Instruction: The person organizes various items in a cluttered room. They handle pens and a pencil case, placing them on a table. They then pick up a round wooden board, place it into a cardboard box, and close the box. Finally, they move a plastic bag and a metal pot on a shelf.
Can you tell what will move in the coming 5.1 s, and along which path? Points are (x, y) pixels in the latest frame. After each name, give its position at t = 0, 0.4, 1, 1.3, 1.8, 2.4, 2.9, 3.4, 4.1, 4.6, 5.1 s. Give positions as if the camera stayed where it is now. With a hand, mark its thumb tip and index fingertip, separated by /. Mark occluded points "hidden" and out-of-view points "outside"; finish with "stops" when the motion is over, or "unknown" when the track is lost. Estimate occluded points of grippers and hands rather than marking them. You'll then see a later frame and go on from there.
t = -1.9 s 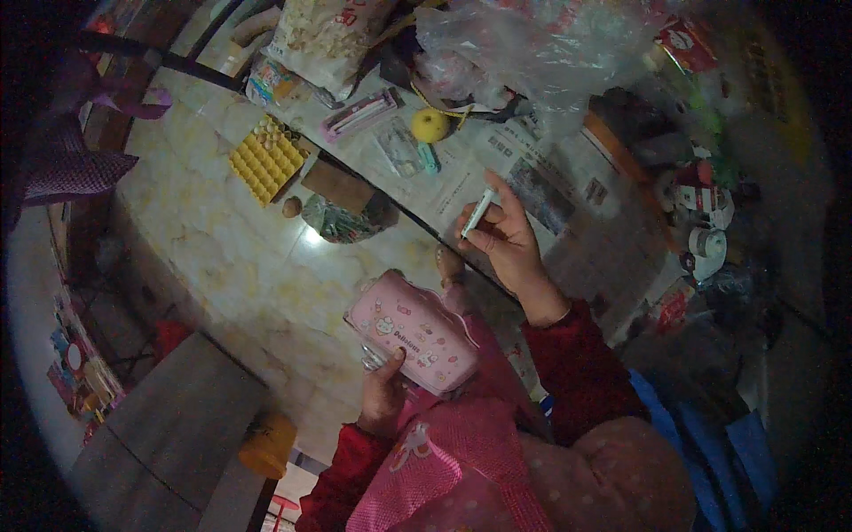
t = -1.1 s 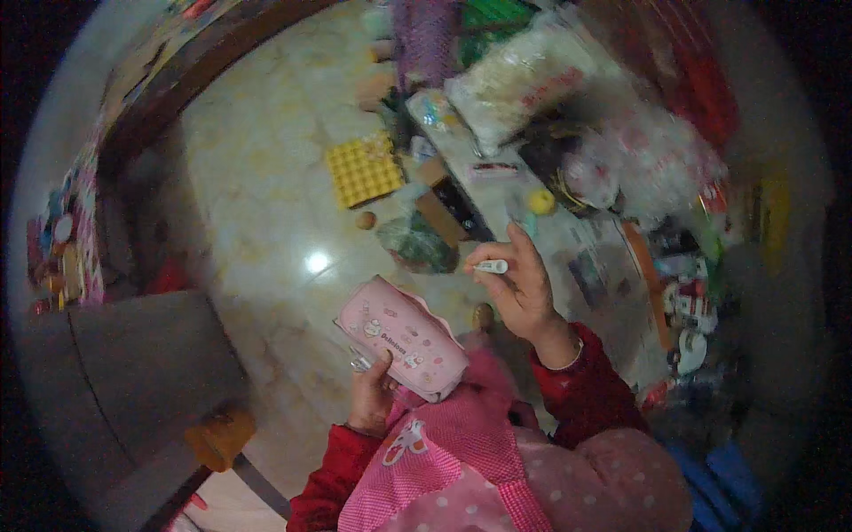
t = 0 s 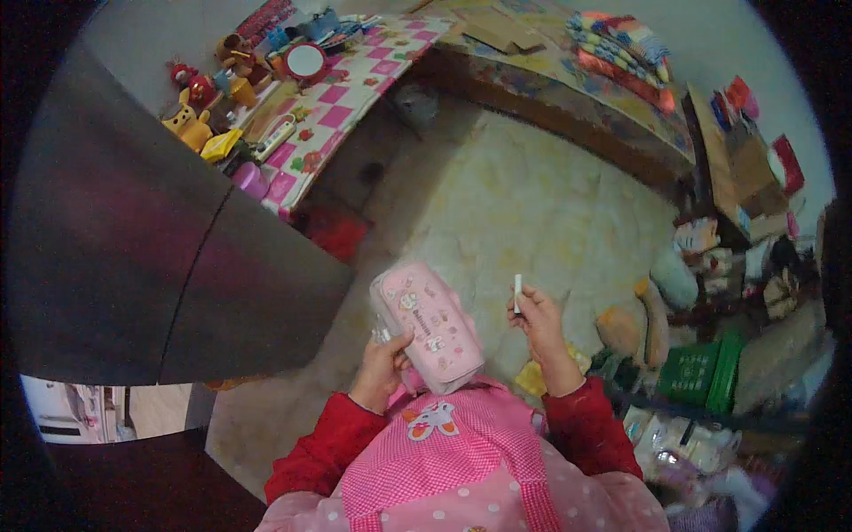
pink pencil case: (429, 327) (422, 265) (462, 198) (533, 268) (497, 505) outside outside outside (596, 520) (582, 526) (576, 501)
short white marker: (518, 293) (482, 167) hidden hidden hidden hidden hidden hidden hidden hidden hidden
bunch of clear pens: (381, 330) (381, 242) (432, 149) (536, 213) (560, 461) (599, 500) (617, 487) (613, 493) stops
left hand: (406, 340)/(402, 332) (404, 256)/(404, 261) (450, 177)/(447, 179) (523, 246)/(521, 250) (551, 470)/(532, 461) (585, 496)/(586, 492) (606, 476)/(615, 473) (598, 478)/(602, 473) (573, 529)/(574, 526) outside/(522, 531) (556, 494)/(559, 488)
right hand: (517, 304)/(513, 297) (478, 175)/(475, 176) (511, 186)/(502, 196) (576, 273)/(568, 262) (497, 529)/(506, 522) outside outside outside outside outside outside

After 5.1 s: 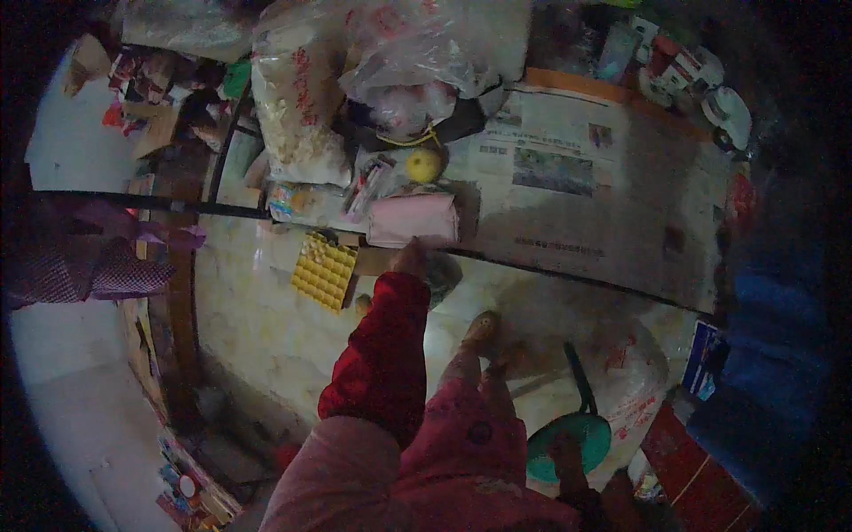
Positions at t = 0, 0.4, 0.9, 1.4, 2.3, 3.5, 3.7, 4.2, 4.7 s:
pink pencil case: (414, 219) (357, 197) (370, 158) (363, 177) (363, 177) (363, 177) (363, 177) (363, 177) hidden
green round stool: (570, 446) (570, 446) (570, 446) (574, 440) (554, 385) (557, 364) stops
left hand: (419, 245)/(416, 240) (362, 212)/(359, 207) (347, 172)/(354, 170) (415, 258)/(421, 246) (402, 398)/(406, 391) outside outside unknown
right hand: (559, 439)/(557, 436) (571, 396)/(565, 389) (562, 401)/(557, 398) (541, 429)/(548, 420) (531, 343)/(534, 345) (494, 422)/(498, 410) (503, 439)/(506, 424) unknown

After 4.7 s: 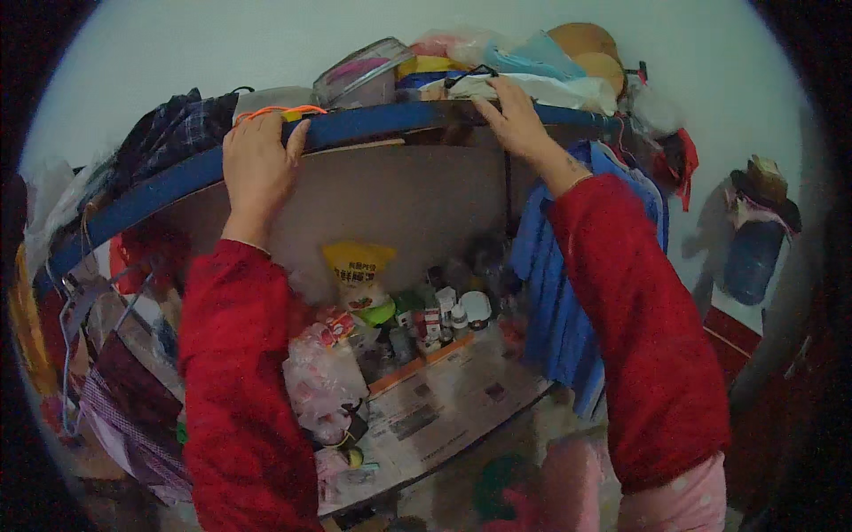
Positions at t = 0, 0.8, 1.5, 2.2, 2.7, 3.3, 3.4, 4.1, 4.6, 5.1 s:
folded beige cloth: hidden (468, 115) (468, 115) (468, 115) (471, 107) (341, 43) (328, 74) (333, 63) (371, 23) (371, 23)
white bag with red print and black handles: (546, 92) (546, 92) (546, 92) (498, 75) (494, 77) (495, 76) (493, 76) (491, 93) (498, 107) (493, 84)
left hand: (303, 126)/(279, 128) (235, 217)/(233, 239) (264, 176)/(261, 190) (436, 104)/(422, 112) (468, 92)/(453, 92) (313, 51)/(305, 73) (302, 85)/(291, 104) (284, 128)/(277, 98) (298, 102)/(294, 92) (291, 102)/(287, 94)
right hand: (477, 95)/(482, 83) (479, 148)/(479, 132) (496, 141)/(484, 130) (488, 109)/(472, 103) (476, 103)/(468, 107) (496, 122)/(469, 103) (493, 121)/(467, 103) (522, 124)/(498, 112) (526, 98)/(516, 92) (515, 32)/(507, 29)

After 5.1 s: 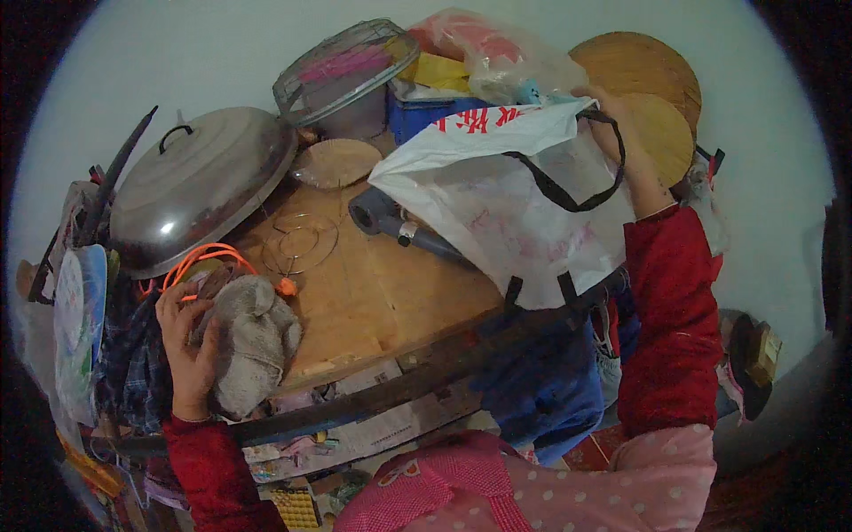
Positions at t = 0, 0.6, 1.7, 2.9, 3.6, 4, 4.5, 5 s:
white bag with red print and black handles: (513, 193) (512, 201) (424, 135) (221, 154) (113, 261) (129, 272) (134, 282) (124, 277)
round tan paper liners in clear plastic: (335, 162) (335, 162) (335, 162) (335, 162) (335, 162) (336, 158) (325, 156) (419, 123)
left hand: (216, 324)/(207, 308) (205, 315)/(195, 298) (237, 100)/(243, 105) (227, 191)/(178, 99) (140, 308)/(145, 282) (178, 295)/(167, 259) (185, 303)/(176, 279) (180, 278)/(148, 216)
right hand: (585, 106)/(576, 90) (583, 105)/(568, 88) (603, 157)/(565, 95) (179, 226)/(173, 194) (405, 234)/(389, 224) (375, 181)/(364, 174) (369, 146)/(361, 142) (477, 96)/(464, 94)

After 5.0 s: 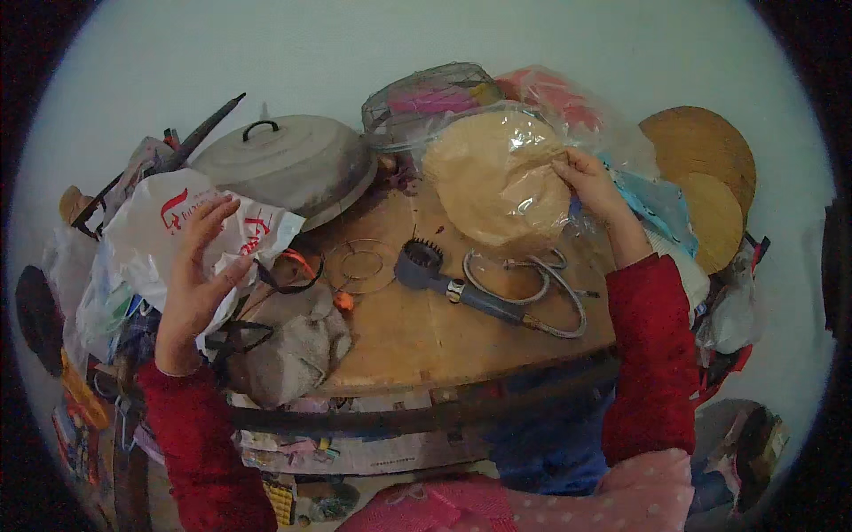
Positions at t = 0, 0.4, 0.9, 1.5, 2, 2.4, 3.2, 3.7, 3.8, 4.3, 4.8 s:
round tan paper liners in clear plastic: (499, 180) (418, 290) (418, 281) (419, 289) (417, 293) (417, 284) (413, 278) (413, 279) (417, 287) (421, 304) (404, 314)
left hand: (250, 266)/(231, 200) (342, 284)/(329, 263) (344, 298)/(328, 259) (316, 279)/(307, 233) (292, 249)/(296, 229) (282, 255)/(288, 254) (320, 283)/(323, 291) (329, 285)/(311, 298) (330, 285)/(311, 299) (314, 276)/(315, 290) (318, 279)/(340, 251)
right hand: (555, 164)/(543, 158) (487, 346)/(467, 335) (526, 258)/(527, 218) (511, 270)/(493, 259) (518, 268)/(499, 257) (517, 262)/(497, 252) (515, 261)/(499, 250) (507, 268)/(489, 252) (501, 271)/(483, 253) (497, 275)/(485, 257) (482, 283)/(469, 263)

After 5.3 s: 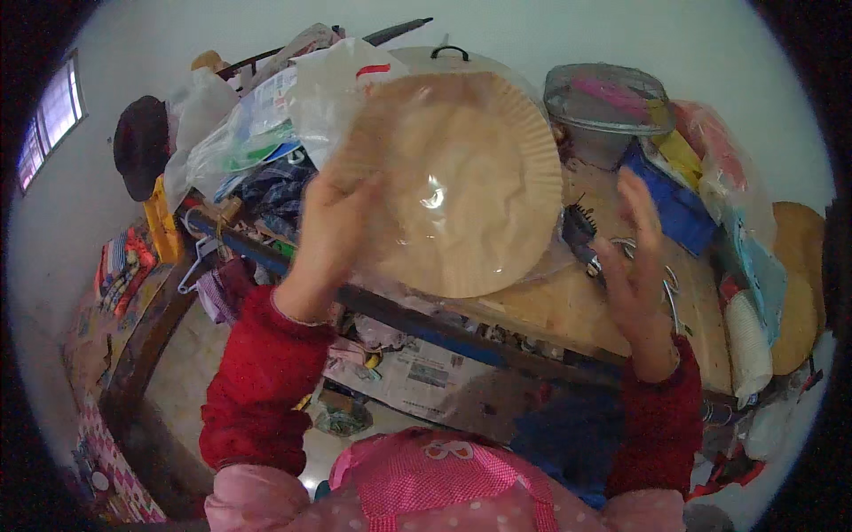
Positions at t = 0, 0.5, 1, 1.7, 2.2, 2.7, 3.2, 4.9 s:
round tan paper liners in clear plastic: (450, 184) (446, 182) (215, 241) (203, 361) (236, 403) (250, 423) (219, 476) (160, 336)
left hand: (382, 180)/(390, 156) (374, 178)/(378, 163) (192, 308)/(197, 290) (217, 417)/(220, 400) (228, 439)/(233, 431) (235, 446)/(239, 442) (218, 498)/(211, 492) (128, 343)/(139, 339)
right hand: (600, 239)/(624, 182) (575, 221)/(575, 180) (489, 372)/(500, 344) (487, 368)/(505, 363) (535, 349)/(556, 333) unknown

